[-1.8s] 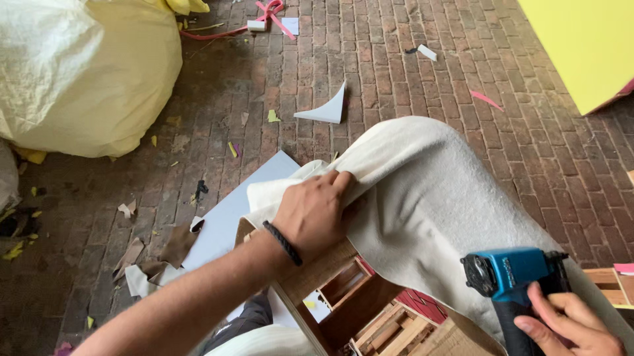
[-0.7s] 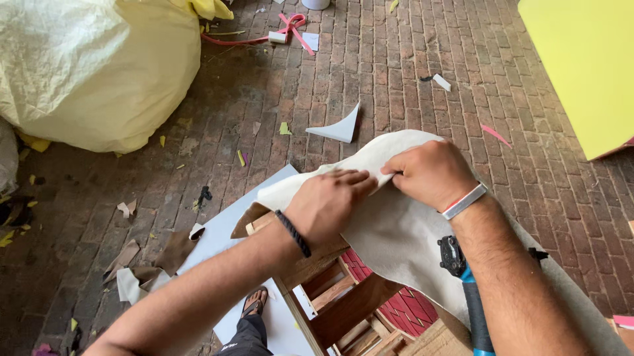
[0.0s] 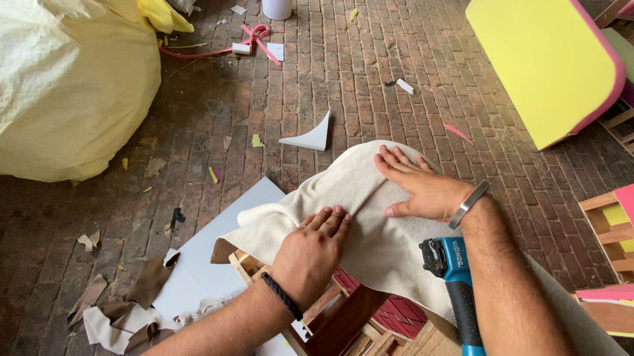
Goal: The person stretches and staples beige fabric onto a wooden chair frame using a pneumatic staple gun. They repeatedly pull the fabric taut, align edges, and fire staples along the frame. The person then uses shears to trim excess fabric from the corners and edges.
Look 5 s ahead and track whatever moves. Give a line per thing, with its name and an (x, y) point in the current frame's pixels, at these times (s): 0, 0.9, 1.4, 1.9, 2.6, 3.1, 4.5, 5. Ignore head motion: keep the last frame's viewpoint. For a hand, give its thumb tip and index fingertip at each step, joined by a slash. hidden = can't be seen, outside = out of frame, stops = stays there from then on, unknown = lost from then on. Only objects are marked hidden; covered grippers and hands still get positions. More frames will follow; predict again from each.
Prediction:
blue pneumatic staple gun: (455, 274) (440, 230) (409, 227) (429, 229) (488, 297) (440, 253) (478, 327) (477, 351)
beige upholstery fabric: (381, 218) (364, 224) (345, 205) (349, 206) (385, 247) (357, 251) (394, 267) (403, 282)
left hand: (329, 245)/(346, 211) (335, 259)/(347, 225) (331, 263)/(342, 239) (332, 269)/(347, 247) (308, 322)/(306, 318) (303, 318)/(305, 308) (295, 316)/(302, 310) (292, 342)/(326, 330)
right hand: (381, 211)/(372, 155) (424, 254)/(439, 264) (398, 254)/(403, 250) (411, 250)/(417, 246) (471, 319)/(462, 301) (429, 281)/(435, 279) (451, 338)/(452, 329) outside/(444, 344)

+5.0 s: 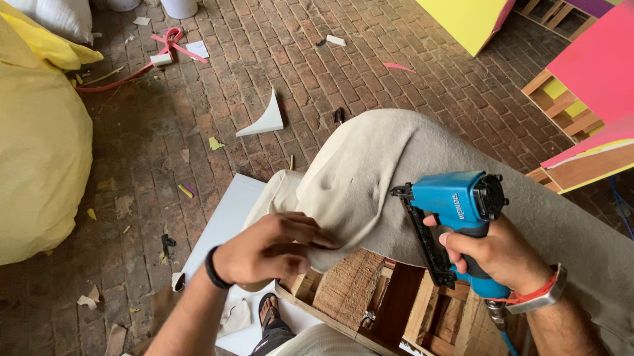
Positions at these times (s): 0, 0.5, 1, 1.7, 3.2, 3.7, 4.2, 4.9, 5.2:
blue pneumatic staple gun: (458, 220) (472, 213) (472, 216) (476, 241) (462, 246) (461, 260) (469, 246) (504, 248) (473, 235)
beige upholstery fabric: (371, 178) (395, 193) (398, 183) (401, 188) (384, 209) (382, 206) (388, 195) (411, 195) (400, 184)
wooden chair frame: (401, 282) (401, 282) (401, 282) (401, 282) (401, 282) (401, 282) (401, 282) (411, 323) (398, 309)
left hand: (298, 265)/(323, 244) (391, 219)/(405, 172) (394, 215)/(408, 161) (412, 155)/(412, 128) (398, 188)/(417, 178) (440, 185)/(460, 170) (341, 222)/(343, 190) (352, 204)/(367, 216) (341, 199)/(355, 207)
right hand: (442, 234)/(431, 226) (454, 233)/(443, 225) (453, 232)/(449, 229) (464, 254)/(443, 242) (454, 258)/(431, 247) (456, 270)/(431, 257) (463, 254)/(450, 254) (503, 256)/(498, 256) (469, 242)/(465, 244)

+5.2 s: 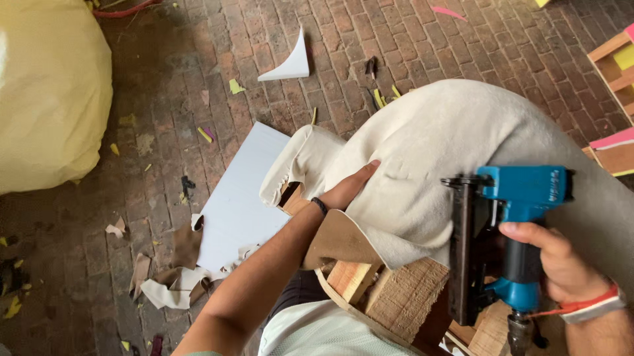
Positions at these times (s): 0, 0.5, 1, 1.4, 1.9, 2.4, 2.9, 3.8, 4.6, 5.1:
blue pneumatic staple gun: (515, 218) (366, 174) (430, 146) (392, 178) (420, 182) (481, 253) (537, 274) (508, 227) stops
beige upholstery fabric: (441, 153) (386, 128) (391, 86) (344, 119) (361, 126) (391, 177) (423, 215) (415, 208) (422, 205) (417, 197)
wooden chair frame: (421, 282) (314, 230) (287, 167) (268, 134) (278, 138) (316, 178) (359, 212) (376, 216) (385, 207) (390, 207)
left hand: (373, 162)/(385, 173) (321, 142)/(341, 156) (332, 101)/(338, 134) (338, 137)/(317, 155) (365, 150)/(353, 164) (422, 209)/(398, 211) (452, 256)/(420, 249) (412, 237)/(406, 231) (413, 280)/(413, 269) (439, 232)/(446, 216)
right hand: (510, 226)/(503, 226) (390, 195)/(387, 201) (438, 171)/(429, 169) (395, 190)/(385, 191) (418, 195)/(408, 193) (461, 258)/(462, 260) (503, 283)/(507, 288) (454, 228)/(485, 232) (459, 217)/(486, 226) (453, 219)/(480, 228)

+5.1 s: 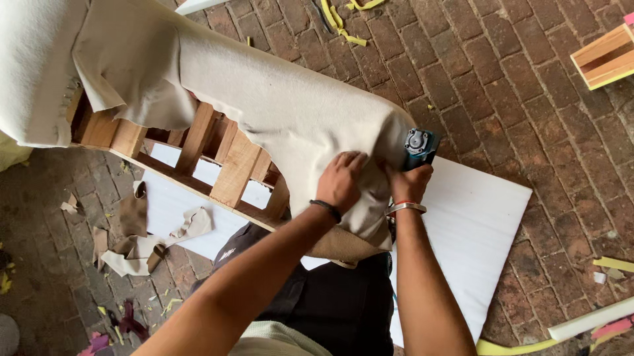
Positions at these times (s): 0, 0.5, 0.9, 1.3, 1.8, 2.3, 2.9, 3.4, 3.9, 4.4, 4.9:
blue pneumatic staple gun: (419, 149) (413, 157) (418, 160) (417, 153) (302, 224) (306, 219) (306, 219) (306, 219) (297, 217) (388, 219) (419, 193)
beige upholstery fabric: (327, 129) (320, 133) (327, 130) (323, 127) (329, 121) (329, 130) (325, 131) (332, 129) (332, 131) (332, 132) (340, 137)
left hand: (357, 171)/(364, 149) (331, 207)/(333, 206) (342, 194)/(344, 171) (342, 179)/(342, 167) (335, 151)/(336, 150) (338, 203)/(336, 201) (378, 128)/(386, 102) (370, 180)/(391, 155) (372, 177)/(386, 146) (371, 192)/(372, 155) (357, 196)/(372, 183)
right hand: (377, 152)/(421, 160) (370, 162)/(414, 166) (388, 159)/(415, 176) (384, 167)/(410, 173) (309, 241)/(305, 223) (357, 144)/(361, 168) (365, 162)/(360, 169) (363, 187)/(369, 189) (312, 236)/(307, 220) (390, 251)/(406, 226) (405, 206)/(418, 211)

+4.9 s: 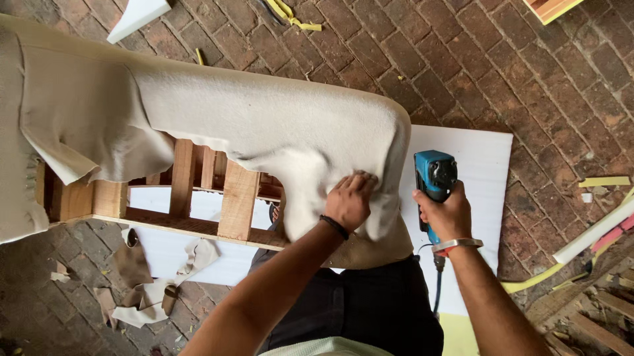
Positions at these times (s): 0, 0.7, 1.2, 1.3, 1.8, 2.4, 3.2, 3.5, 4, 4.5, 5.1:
blue pneumatic staple gun: (435, 184) (404, 172) (409, 171) (421, 173) (427, 193) (424, 188) (411, 193) (403, 200) (399, 181) (364, 182) (365, 175)
beige upholstery fabric: (332, 138) (329, 137) (327, 134) (327, 132) (330, 132) (331, 131) (329, 133) (325, 138) (319, 139) (321, 139) (325, 136)
left hand: (364, 193)/(375, 176) (366, 204)/(370, 193) (386, 180)/(391, 145) (384, 180)/(390, 147) (386, 185)/(387, 150) (377, 209)/(370, 171) (336, 168)/(350, 163) (356, 175)/(354, 169) (341, 207)/(330, 208) (343, 208)/(341, 204) (345, 202)/(345, 197)
right hand: (414, 191)/(428, 193) (378, 181)/(387, 183) (381, 190)/(386, 189) (397, 197)/(404, 193) (424, 216)/(426, 210) (422, 214)/(431, 214) (402, 220)/(408, 223) (396, 222)/(402, 220) (394, 206)/(404, 210) (376, 203)/(388, 203) (375, 197)/(383, 198)

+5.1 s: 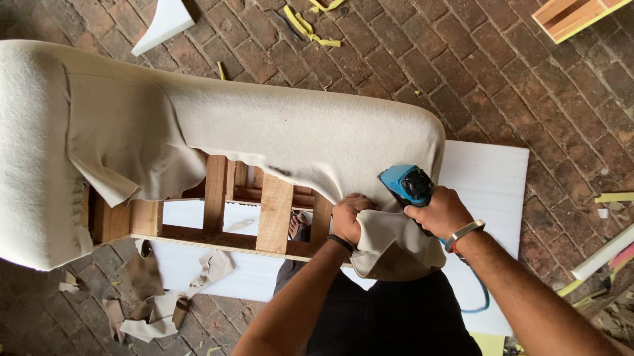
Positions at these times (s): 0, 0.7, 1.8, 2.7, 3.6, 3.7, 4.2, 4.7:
blue pneumatic staple gun: (409, 188) (420, 184) (393, 186) (350, 172) (355, 177) (354, 175) (394, 179) (390, 175)
beige upholstery fabric: (357, 148) (356, 141) (349, 133) (344, 112) (343, 114) (344, 112) (352, 124) (349, 115)
wooden chair frame: (248, 188) (249, 188) (260, 185) (263, 176) (262, 176) (262, 173) (261, 175) (253, 171)
left hand: (376, 215)/(375, 210) (353, 189)/(362, 168) (356, 186)/(372, 184) (363, 182)/(359, 179) (360, 182)/(359, 177) (359, 183)/(358, 178) (353, 178)/(370, 169) (346, 173)/(363, 167)
right hand: (408, 210)/(415, 211) (415, 208)/(410, 198) (411, 188)/(400, 170) (364, 173)/(351, 159) (366, 176)/(358, 161) (370, 177)/(361, 160) (409, 182)/(401, 167) (407, 179)/(400, 163)

